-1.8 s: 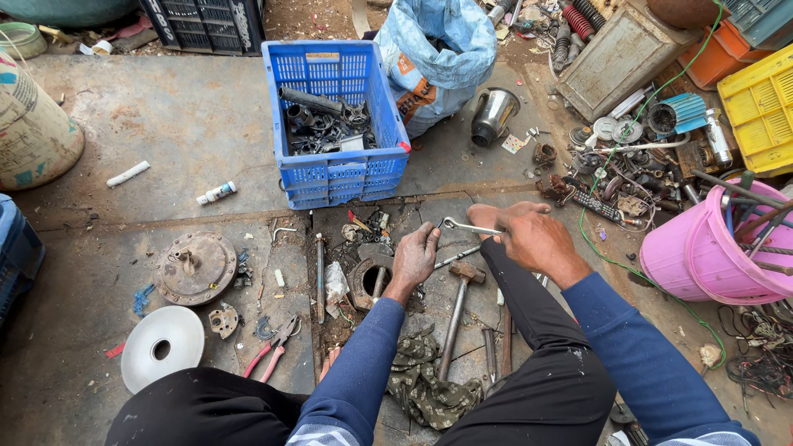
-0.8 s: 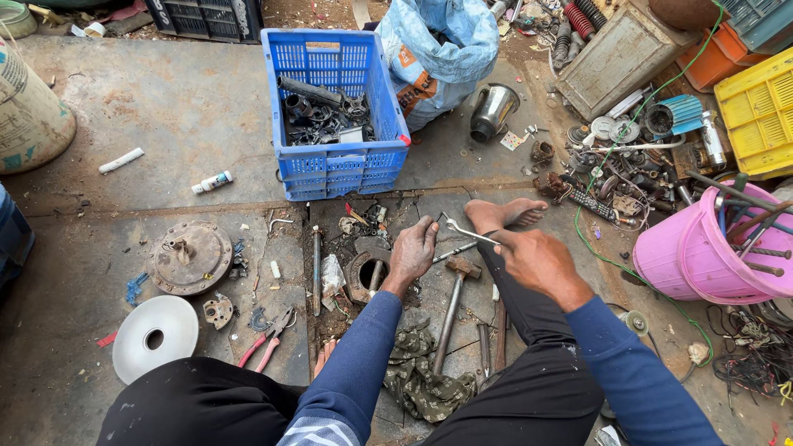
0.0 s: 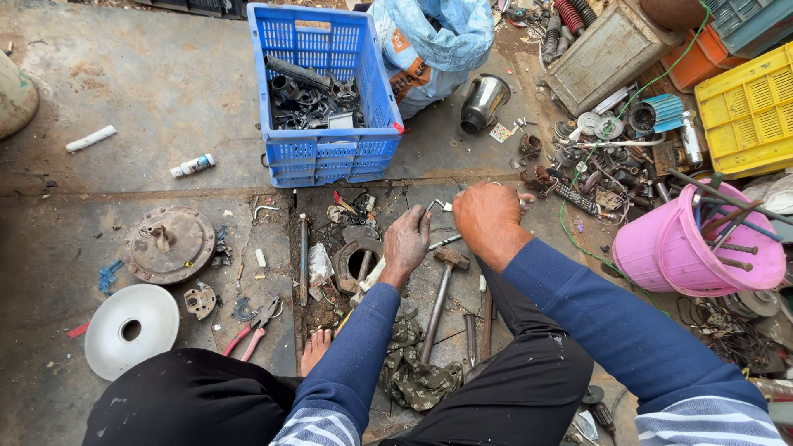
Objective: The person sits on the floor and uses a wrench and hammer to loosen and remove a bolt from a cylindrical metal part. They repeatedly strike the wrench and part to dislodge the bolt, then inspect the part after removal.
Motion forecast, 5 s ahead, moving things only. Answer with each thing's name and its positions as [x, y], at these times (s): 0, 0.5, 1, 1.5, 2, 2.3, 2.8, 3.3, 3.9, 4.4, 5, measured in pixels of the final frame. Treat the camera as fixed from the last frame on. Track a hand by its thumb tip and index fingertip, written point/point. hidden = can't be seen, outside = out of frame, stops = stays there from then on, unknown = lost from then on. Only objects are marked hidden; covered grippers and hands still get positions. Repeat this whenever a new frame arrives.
silver ring wrench: [451, 208] [453, 208] [456, 216] [455, 215] [457, 219] [457, 218] [440, 197] [438, 198] [441, 197] [442, 201] [449, 207]
L-shaped hex key: [432, 204] [427, 204] [422, 208] [419, 204] [421, 207] [422, 207] [412, 195] [415, 201] [415, 199] [416, 202] [423, 205]
white cylindrical metal fork tube: [370, 280] [367, 279] [368, 275] [410, 223] [412, 222] [414, 223] [404, 212] [406, 213] [407, 215] [407, 219] [412, 221]
left hand: [430, 213]/[423, 216] [426, 212]/[419, 214] [427, 221]/[410, 208] [437, 232]/[415, 230] [428, 229]/[416, 223] [431, 229]/[420, 221] [421, 222]/[409, 219] [422, 228]/[412, 225] [425, 223]/[413, 214] [423, 217]/[407, 211] [432, 219]/[417, 207]
right hand: [479, 208]/[481, 205] [467, 222]/[453, 207] [471, 232]/[482, 238] [472, 238]/[480, 235] [475, 244]/[484, 239] [473, 243]/[481, 239] [456, 212]/[463, 216] [455, 223]/[463, 226] [456, 225]/[459, 221] [459, 223]/[462, 223] [458, 225]/[468, 227]

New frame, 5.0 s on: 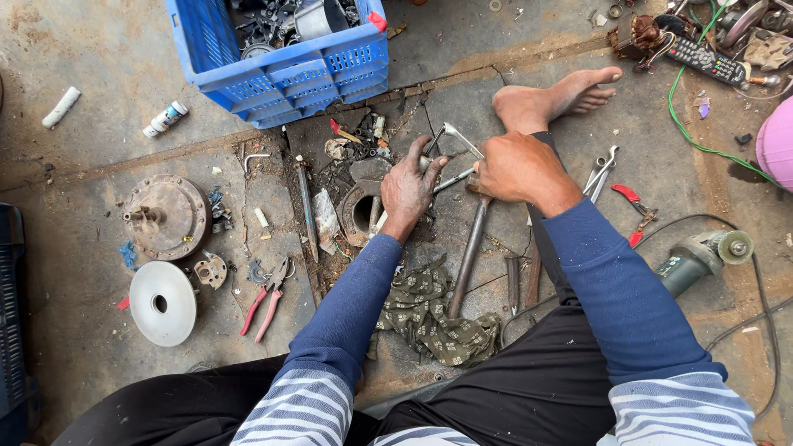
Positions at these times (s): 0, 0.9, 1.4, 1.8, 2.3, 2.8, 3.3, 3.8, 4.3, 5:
silver ring wrench: [467, 144] [477, 143] [481, 143] [485, 148] [489, 150] [489, 153] [481, 178] [443, 215] [436, 211] [423, 211]
L-shaped hex key: [435, 140] [443, 132] [441, 139] [443, 142] [443, 141] [445, 146] [446, 164] [414, 204] [411, 201] [407, 213]
white cylindrical metal fork tube: [421, 165] [387, 216] [387, 216] [433, 165] [434, 165] [423, 184] [407, 191] [381, 226] [379, 224] [371, 214]
green-handled screwdriver with yellow shaft: hidden hidden hidden hidden hidden hidden [284, 287] [269, 307] [266, 314] [251, 316]
left hand: [446, 160]/[428, 141] [440, 143]/[431, 148] [451, 157]/[426, 150] [451, 172]/[430, 161] [445, 171]/[434, 165] [439, 195]/[413, 180] [414, 213]/[404, 189] [383, 245]/[380, 217] [394, 233]/[382, 211] [367, 206]/[362, 211]
right hand: [480, 171]/[497, 169] [491, 164]/[493, 155] [498, 165]/[503, 160] [499, 164]/[512, 167] [498, 171]/[505, 166] [500, 172]/[508, 170] [488, 199]/[500, 207] [449, 233]/[465, 238] [442, 229]/[456, 242] [431, 238]/[430, 234]

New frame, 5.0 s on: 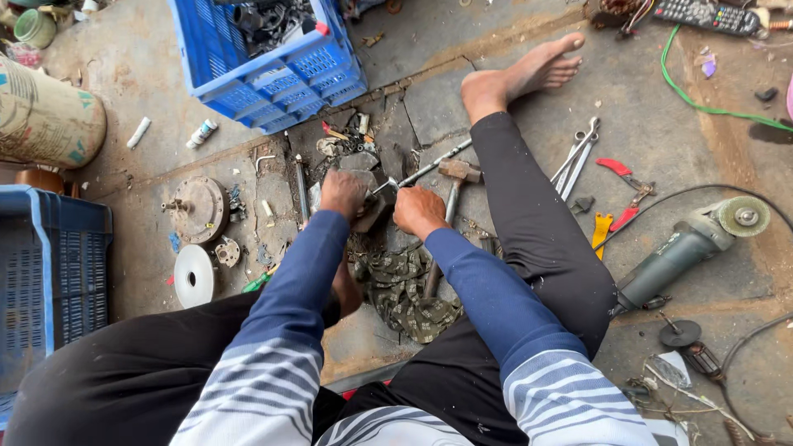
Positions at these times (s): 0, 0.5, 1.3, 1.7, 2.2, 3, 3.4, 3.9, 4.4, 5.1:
silver ring wrench: [395, 186] [404, 192] [408, 182] [394, 176] [377, 153] [381, 151] [393, 159] [389, 155] [389, 156] [409, 178]
white cylindrical metal fork tube: [363, 196] [372, 193] [308, 230] stops
green-handled screwdriver with yellow shaft: [261, 281] [260, 262] [262, 248] stops
left hand: [358, 188]/[355, 193] [372, 204]/[370, 186] [396, 194]/[390, 187] stops
right hand: [403, 209]/[407, 207] [408, 216]/[419, 223] [401, 196]/[400, 188] [380, 176]/[391, 172] [360, 157]/[386, 145] [359, 154]/[387, 144] [374, 151]/[401, 155] [366, 134]/[395, 134] [368, 137]/[395, 136] [423, 168]/[425, 171]

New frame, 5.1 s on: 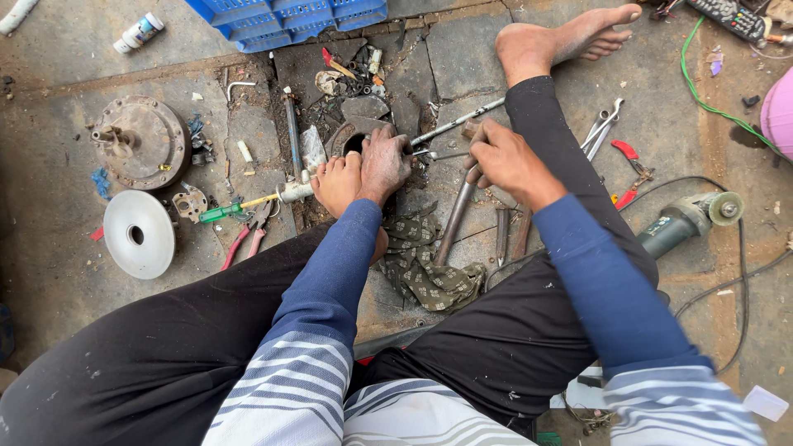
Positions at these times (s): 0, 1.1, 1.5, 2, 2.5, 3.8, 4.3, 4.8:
silver ring wrench: [456, 155] [454, 167] [453, 173] [449, 180] [446, 181] [446, 172] [441, 169] [434, 165]
white cylindrical metal fork tube: [300, 191] [369, 171] [370, 168] [372, 169] [371, 167] [373, 165] [372, 166] [366, 170]
left hand: [414, 161]/[405, 152] [297, 213]/[288, 160] [320, 211]/[300, 183] [296, 196]/[299, 188] [296, 192]/[300, 183] [298, 189]/[301, 182] [308, 194]/[300, 182] [292, 230]/[293, 192]
right hand: [477, 147]/[475, 150] [465, 164]/[461, 171] [462, 170]/[459, 180] [457, 178]/[454, 192] [455, 189]/[450, 199] [451, 186]/[448, 195] [449, 180]/[445, 190] [439, 177]/[432, 188]

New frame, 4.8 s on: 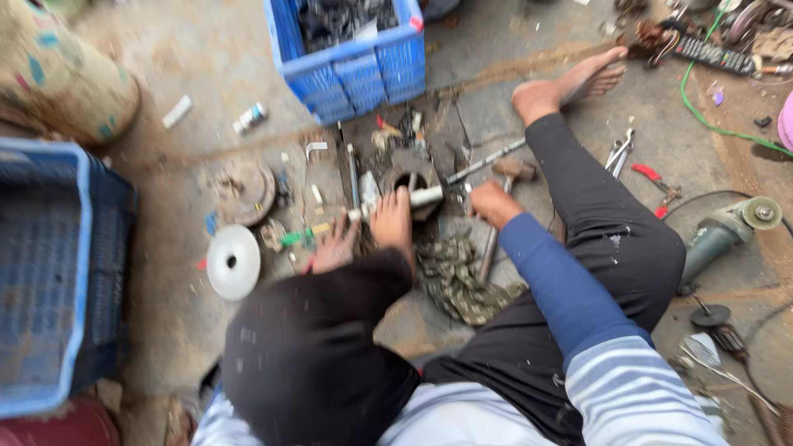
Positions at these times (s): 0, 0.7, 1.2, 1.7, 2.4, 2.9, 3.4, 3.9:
L-shaped hex key: [454, 190] [453, 187] [451, 187] [449, 188] [448, 183] [439, 179] [438, 181] [438, 186]
white cylindrical metal fork tube: [413, 198] [398, 207] [399, 209] [403, 207] [401, 207] [396, 210] stops
green-handled screwdriver with yellow shaft: [306, 233] [306, 233] [306, 233] [306, 233] [306, 233] [308, 251] [305, 249] [303, 246]
left hand: [353, 250]/[355, 219] [360, 231]/[353, 215] [365, 230]/[354, 217] [359, 227]/[353, 213] [359, 228]/[359, 211] [361, 237]/[358, 230] [355, 236]/[355, 226] [353, 236]/[356, 223]
right hand: [473, 201]/[468, 210] [486, 205]/[481, 198] [485, 208]/[483, 197] [479, 210]/[476, 196] [471, 213]/[474, 195] [465, 210]/[466, 189] [462, 215]/[466, 194] [462, 217]/[464, 197]

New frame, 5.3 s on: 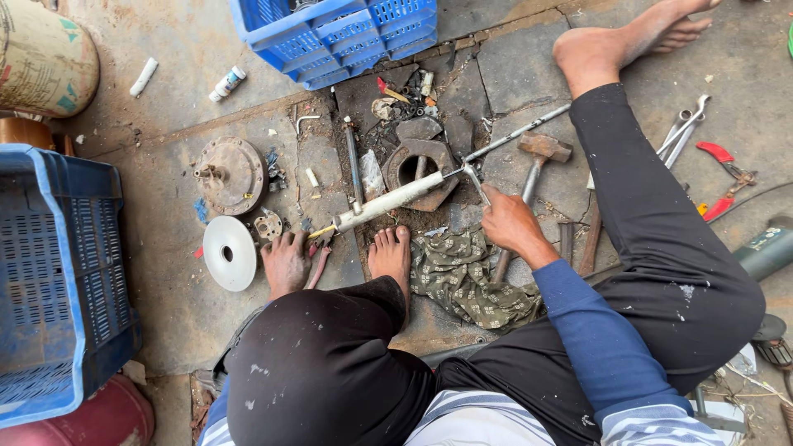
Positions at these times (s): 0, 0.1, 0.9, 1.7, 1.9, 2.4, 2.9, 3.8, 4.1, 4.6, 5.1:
green-handled screwdriver with yellow shaft: [310, 235] [310, 234] [313, 237] [315, 235] [312, 235] [315, 239] [313, 242] [308, 223] [291, 237] [251, 268] [267, 255]
left hand: [375, 239]/[371, 226] [338, 236]/[332, 225] [316, 241]/[312, 234] [315, 241]/[311, 234] [315, 242]/[310, 233] [317, 241]/[313, 235] [317, 241]/[317, 240] [311, 225]/[308, 224] [291, 232]/[290, 231] [249, 270]/[243, 274] [267, 260]/[265, 254]
right hand: [488, 214]/[487, 184] [490, 213]/[489, 185] [481, 231]/[486, 188] [446, 199]/[445, 183] [432, 189]/[424, 171] [429, 189]/[428, 175] stops

